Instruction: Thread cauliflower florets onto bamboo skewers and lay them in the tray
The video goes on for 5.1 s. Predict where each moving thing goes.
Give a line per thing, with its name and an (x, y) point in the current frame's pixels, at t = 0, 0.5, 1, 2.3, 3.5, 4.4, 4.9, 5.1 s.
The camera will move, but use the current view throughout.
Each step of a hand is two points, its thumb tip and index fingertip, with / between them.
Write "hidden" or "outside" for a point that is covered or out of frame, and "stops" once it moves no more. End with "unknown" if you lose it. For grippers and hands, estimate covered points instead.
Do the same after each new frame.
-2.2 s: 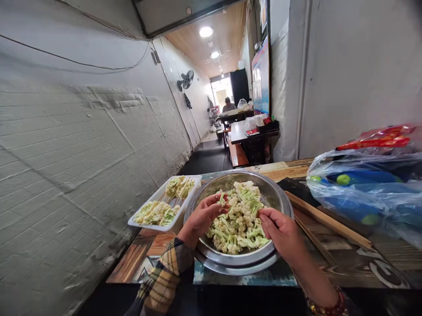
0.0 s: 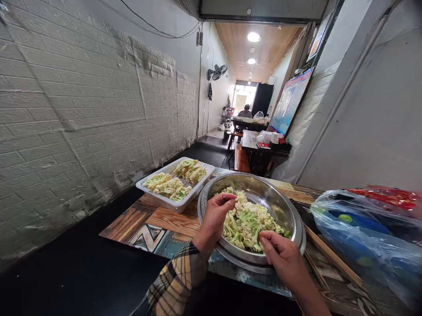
bamboo skewer loaded with cauliflower: (246, 216) (246, 217) (246, 217) (246, 217) (248, 214) (252, 210) (264, 197) (256, 205)
left hand: (237, 201)/(237, 199) (237, 200)/(234, 199) (236, 201)/(235, 201) (237, 202)/(233, 200) (235, 198)/(239, 198) (241, 198)/(243, 196) (213, 205)/(219, 204) (184, 224)/(190, 218)
right hand: (262, 238)/(258, 246) (262, 239)/(257, 245) (262, 240)/(257, 245) (262, 239)/(256, 245) (263, 236)/(259, 244) (262, 231)/(256, 232) (276, 223)/(264, 223) (269, 229)/(263, 225)

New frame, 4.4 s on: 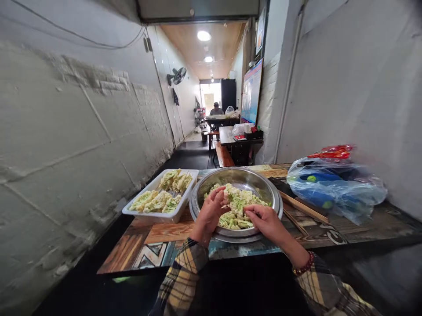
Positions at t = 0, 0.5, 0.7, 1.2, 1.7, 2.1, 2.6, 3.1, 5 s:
bamboo skewer loaded with cauliflower: (236, 198) (242, 184) (237, 193) (190, 197) (170, 200) (163, 164) (149, 169) (160, 177) (160, 182)
left hand: (223, 192)/(226, 189) (202, 205)/(208, 203) (181, 229)/(186, 224) (152, 241)/(153, 235) (154, 221)/(141, 211) (153, 209)/(150, 201) (137, 194)/(140, 195) (139, 193)/(142, 195) (154, 198)/(154, 193)
right hand: (247, 211)/(244, 214) (254, 201)/(248, 204) (251, 208)/(247, 206) (205, 192)/(204, 195) (175, 193)/(176, 198) (169, 172)/(171, 173) (142, 179)/(144, 180) (170, 171)/(170, 172) (156, 192)/(155, 187)

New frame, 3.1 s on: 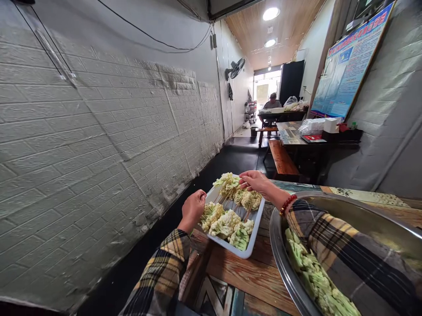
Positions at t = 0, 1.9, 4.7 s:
left hand: (204, 196)/(207, 199) (218, 207)/(217, 198) outside/(367, 291)
right hand: (240, 178)/(240, 179) (219, 197)/(217, 189) unknown

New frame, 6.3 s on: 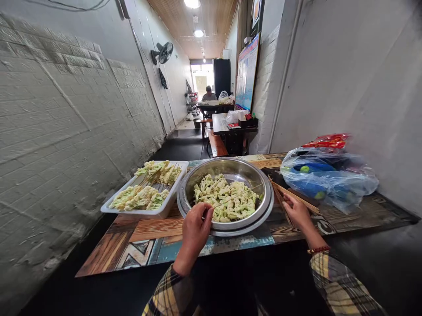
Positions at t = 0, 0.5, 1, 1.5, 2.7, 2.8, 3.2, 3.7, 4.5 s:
single bamboo skewer: (232, 197) (235, 210) (274, 208) (270, 208) (263, 210) (263, 210) (249, 226) (246, 225) (245, 224)
small cauliflower floret: hidden hidden hidden (239, 193) (231, 185) (226, 189) (222, 196) stops
left hand: (211, 209)/(211, 213) (216, 210)/(216, 217) (220, 185)/(218, 193) (239, 201)/(244, 199) (230, 181)/(228, 181) (225, 184)/(223, 185) (220, 189)/(218, 192) stops
right hand: (284, 200)/(283, 194) (236, 212)/(229, 209) (259, 181)/(253, 178) (259, 181)/(255, 180) unknown

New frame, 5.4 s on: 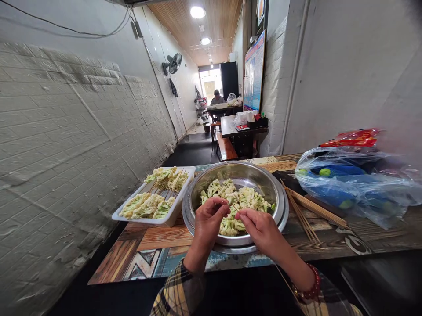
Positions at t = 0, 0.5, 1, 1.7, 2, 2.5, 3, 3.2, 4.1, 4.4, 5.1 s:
single bamboo skewer: (258, 242) (258, 237) (257, 244) (266, 246) (278, 237) (281, 233) (279, 230) (279, 231) (263, 246) (261, 246) (259, 250)
small cauliflower floret: (229, 210) (234, 208) (228, 205) (245, 209) (256, 204) (261, 201) (261, 201) (260, 200) (241, 216) (239, 216) (236, 217)
long-stemmed cauliflower floret: hidden hidden hidden hidden hidden hidden (234, 193) (228, 189) (222, 197) (221, 198) (217, 200)
left hand: (231, 206)/(228, 205) (236, 208)/(233, 206) (231, 205)/(226, 202) (230, 203)/(229, 200) (222, 195)/(222, 195) (231, 195)/(233, 197) (234, 197)/(234, 198) (232, 192)/(230, 193) (224, 202)/(221, 196) (221, 202)/(222, 195) (217, 202)/(215, 196)
right hand: (241, 215)/(235, 221) (241, 211)/(242, 227) (239, 217)/(232, 224) (248, 210)/(242, 214) (259, 203)/(252, 204) (263, 203)/(255, 202) (263, 203)/(255, 204) (263, 203)/(254, 204) (244, 218)/(239, 227) (243, 219)/(239, 228) (239, 225)/(238, 236)

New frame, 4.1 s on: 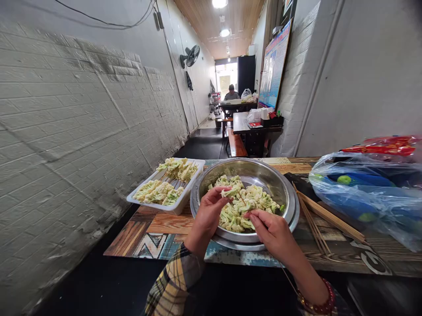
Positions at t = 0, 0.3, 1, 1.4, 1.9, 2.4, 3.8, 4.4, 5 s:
left hand: (232, 197)/(230, 190) (229, 197)/(230, 190) (225, 196)/(223, 190) (223, 195)/(222, 189) (223, 196)/(221, 189) (226, 198)/(224, 191) (228, 202)/(225, 199) (233, 203)/(229, 200) (234, 200)/(237, 199)
right hand: (251, 216)/(245, 223) (250, 216)/(245, 225) (246, 222)/(243, 232) (245, 224)/(240, 229) (245, 224)/(240, 229) (246, 222)/(241, 229) (248, 224)/(241, 224) (248, 220)/(243, 226) (246, 217)/(242, 220)

